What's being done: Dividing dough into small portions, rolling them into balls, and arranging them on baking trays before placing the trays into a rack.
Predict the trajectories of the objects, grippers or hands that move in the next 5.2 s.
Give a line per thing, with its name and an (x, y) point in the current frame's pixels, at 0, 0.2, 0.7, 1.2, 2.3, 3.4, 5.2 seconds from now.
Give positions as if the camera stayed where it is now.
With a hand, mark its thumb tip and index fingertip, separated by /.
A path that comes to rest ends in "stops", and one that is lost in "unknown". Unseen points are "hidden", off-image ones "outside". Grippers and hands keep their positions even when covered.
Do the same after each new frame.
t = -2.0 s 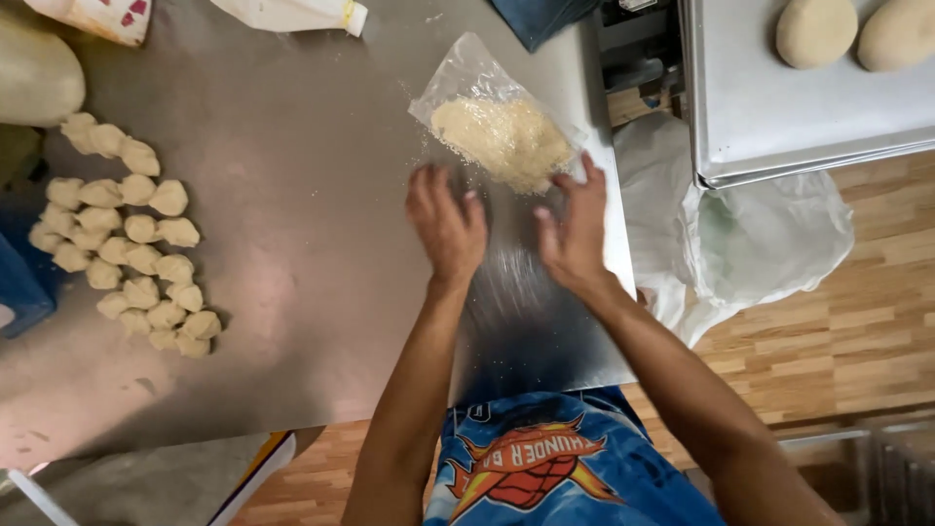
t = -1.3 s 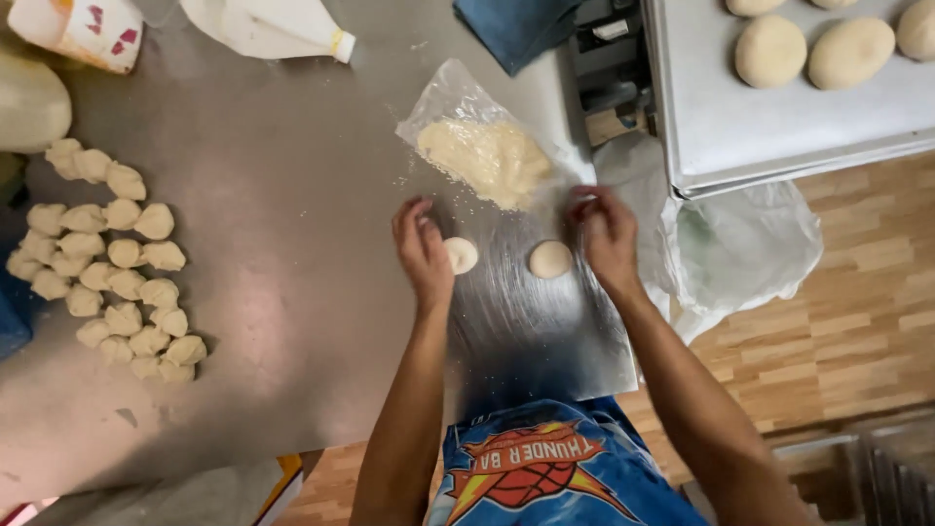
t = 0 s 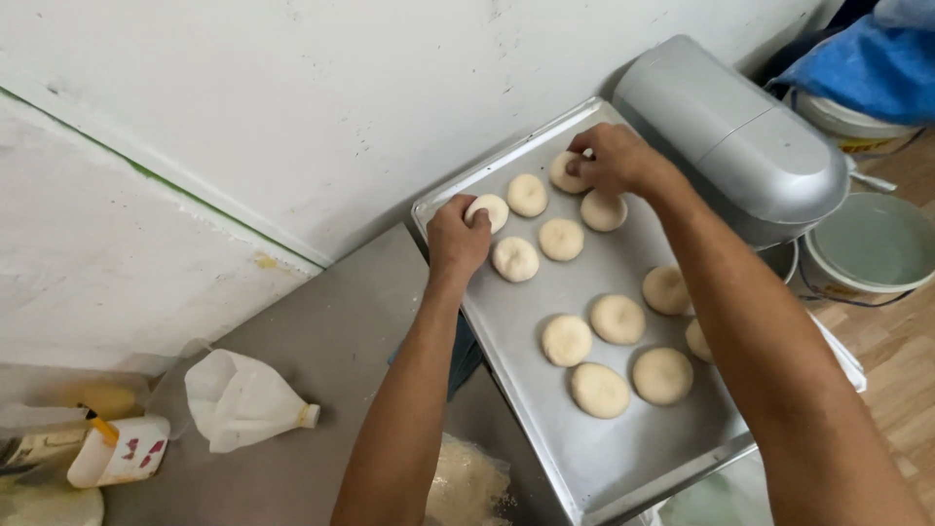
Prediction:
metal baking tray: (628, 304) (628, 304) (628, 304) (620, 312) (626, 311) (618, 320) outside
round dough ball: (489, 212) (488, 214) (485, 218) (483, 232) (488, 221) (489, 230) outside
left hand: (482, 211)/(478, 200) (486, 220)/(473, 206) (498, 240)/(505, 213) (525, 455)/(526, 461) (485, 214)/(469, 224) (513, 504)/(521, 494) unknown
right hand: (567, 167)/(568, 155) (572, 170)/(566, 154) (611, 198)/(573, 181) (805, 339)/(800, 311) (857, 454)/(867, 418) (840, 355)/(836, 349) unknown

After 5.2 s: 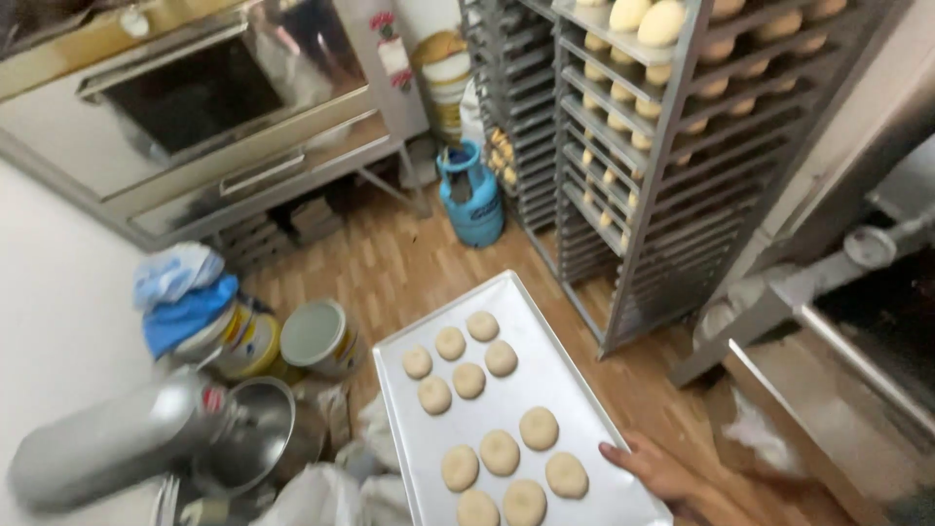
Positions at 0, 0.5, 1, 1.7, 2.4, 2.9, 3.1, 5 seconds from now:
metal baking tray: (497, 416) (497, 260) (425, 200) (407, 123) (441, 127) (453, 130) (461, 127) (491, 130)
round dough ball: (418, 362) (437, 222) (379, 161) (392, 83) (454, 95) (470, 101) (480, 99) hidden
round dough ball: (482, 326) (486, 194) (426, 152) (431, 105) (478, 127) (493, 134) (499, 126) hidden
right hand: (600, 444)/(584, 447) (578, 265)/(567, 274) (479, 199)/(479, 209) (437, 139)/(438, 149) (438, 153)/(444, 171) (447, 159)/(449, 172) (456, 156)/(460, 169) unknown

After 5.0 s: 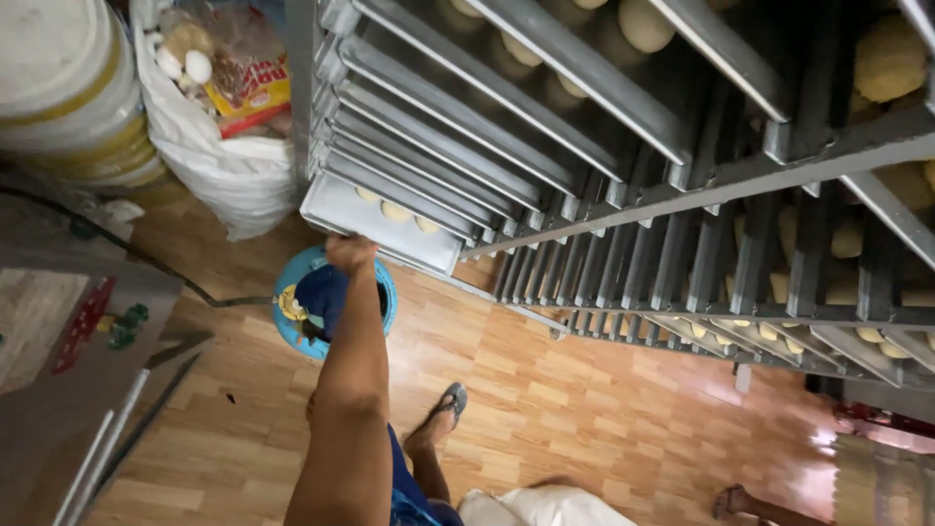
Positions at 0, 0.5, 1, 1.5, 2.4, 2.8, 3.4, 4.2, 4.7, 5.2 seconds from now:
left hand: (338, 221)/(343, 215) (368, 237)/(357, 236) (408, 457)/(406, 451) (494, 422)/(493, 432) (771, 396)/(773, 398) (818, 443)/(808, 437) outside outside outside outside

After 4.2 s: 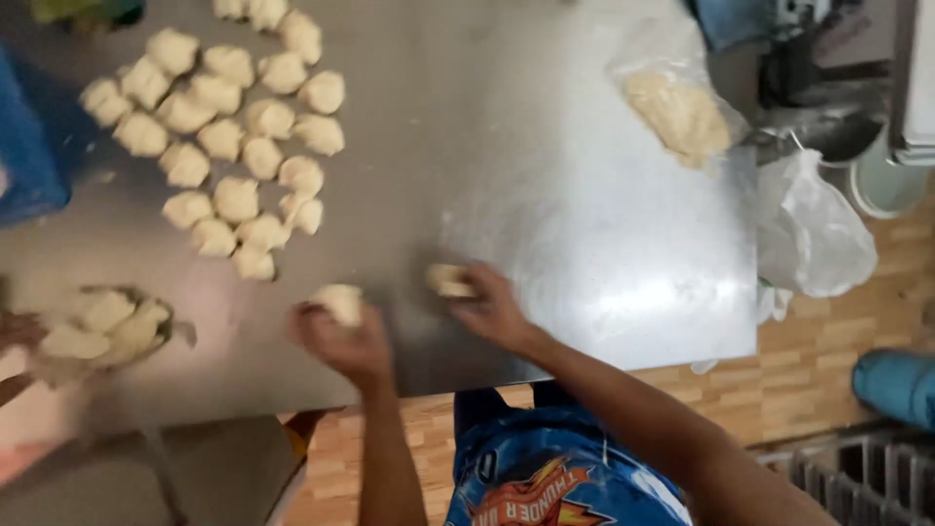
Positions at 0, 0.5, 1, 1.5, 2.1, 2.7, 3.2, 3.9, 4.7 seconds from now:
round dough ball: (339, 304) (535, 237) (559, 283) hidden hidden hidden hidden (593, 285) hidden
left hand: (363, 301)/(340, 308) (559, 231)/(536, 217) (566, 285)/(555, 275) (598, 237)/(589, 232) (612, 241)/(605, 233) (608, 247)/(604, 236) (604, 241)/(601, 232) (598, 283)/(597, 271) (627, 247)/(625, 231)
right hand: (454, 303)/(459, 276) (628, 227)/(649, 214) (656, 283)/(659, 273) (614, 261)/(617, 238) (630, 238)/(638, 227) (620, 244)/(628, 234) (640, 220)/(650, 211) (643, 277)/(648, 271) (641, 232)/(650, 225)

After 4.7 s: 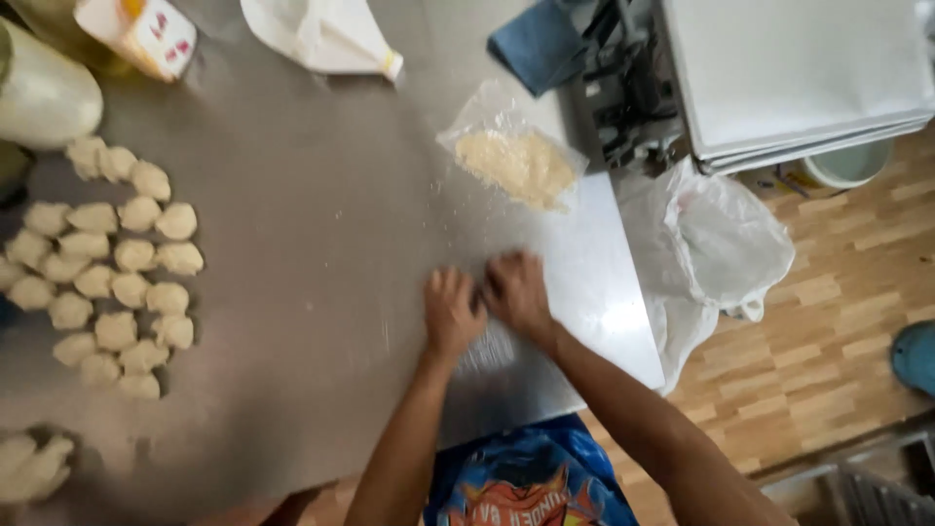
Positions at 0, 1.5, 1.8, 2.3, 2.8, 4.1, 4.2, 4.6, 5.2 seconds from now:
round dough ball: hidden (514, 284) (532, 273) (542, 258) (570, 229) (516, 292) (512, 297) (503, 304) (782, 83)
round dough ball: hidden (561, 211) (565, 254) (621, 244) (635, 268) (591, 283) (588, 284) (581, 304) (739, 285)
left hand: (476, 302)/(467, 287) (536, 298)/(524, 265) (555, 284)/(543, 251) (569, 263)/(548, 234) (590, 233)/(595, 210) (513, 230)/(500, 215) (502, 242)/(509, 234) (529, 309)/(510, 300) (858, 67)/(849, 29)
right hand: (490, 283)/(495, 275) (584, 230)/(571, 197) (592, 268)/(576, 231) (639, 251)/(645, 221) (663, 273)/(669, 244) (566, 242)/(551, 227) (608, 241)/(586, 224) (609, 311)/(597, 294) (801, 283)/(786, 253)

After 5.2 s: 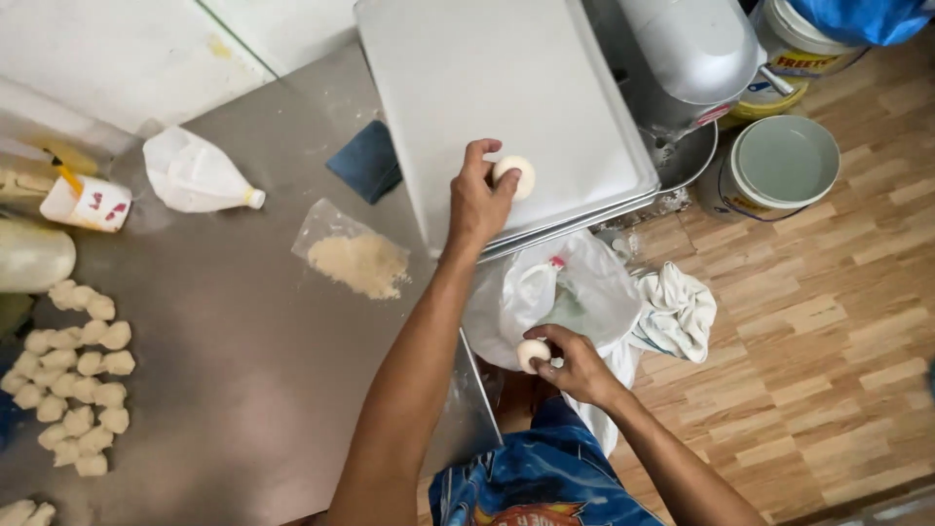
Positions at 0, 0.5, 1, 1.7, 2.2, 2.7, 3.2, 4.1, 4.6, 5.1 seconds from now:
round dough ball: (533, 354) (557, 143) (498, 124) (501, 119) (509, 122) stops
small dough piece: hidden hidden hidden hidden hidden (89, 342) (187, 389) (243, 414) hidden hidden
left hand: (514, 176)/(495, 148) (521, 165)/(499, 144) (552, 212)/(529, 166) (553, 208)/(539, 172) (289, 347)/(291, 339) (115, 347)/(87, 329) (188, 393)/(173, 372) (244, 409)/(239, 399) (265, 391)/(257, 379) (261, 372)/(259, 372)
right hand: (533, 360)/(524, 332) (559, 152)/(559, 124) (499, 117)/(488, 98) (494, 106)/(509, 42) (444, 252)/(440, 234) (282, 433)/(283, 425) (201, 373)/(223, 363) (319, 385)/(320, 374) (297, 394)/(294, 389) (290, 369)/(286, 355)

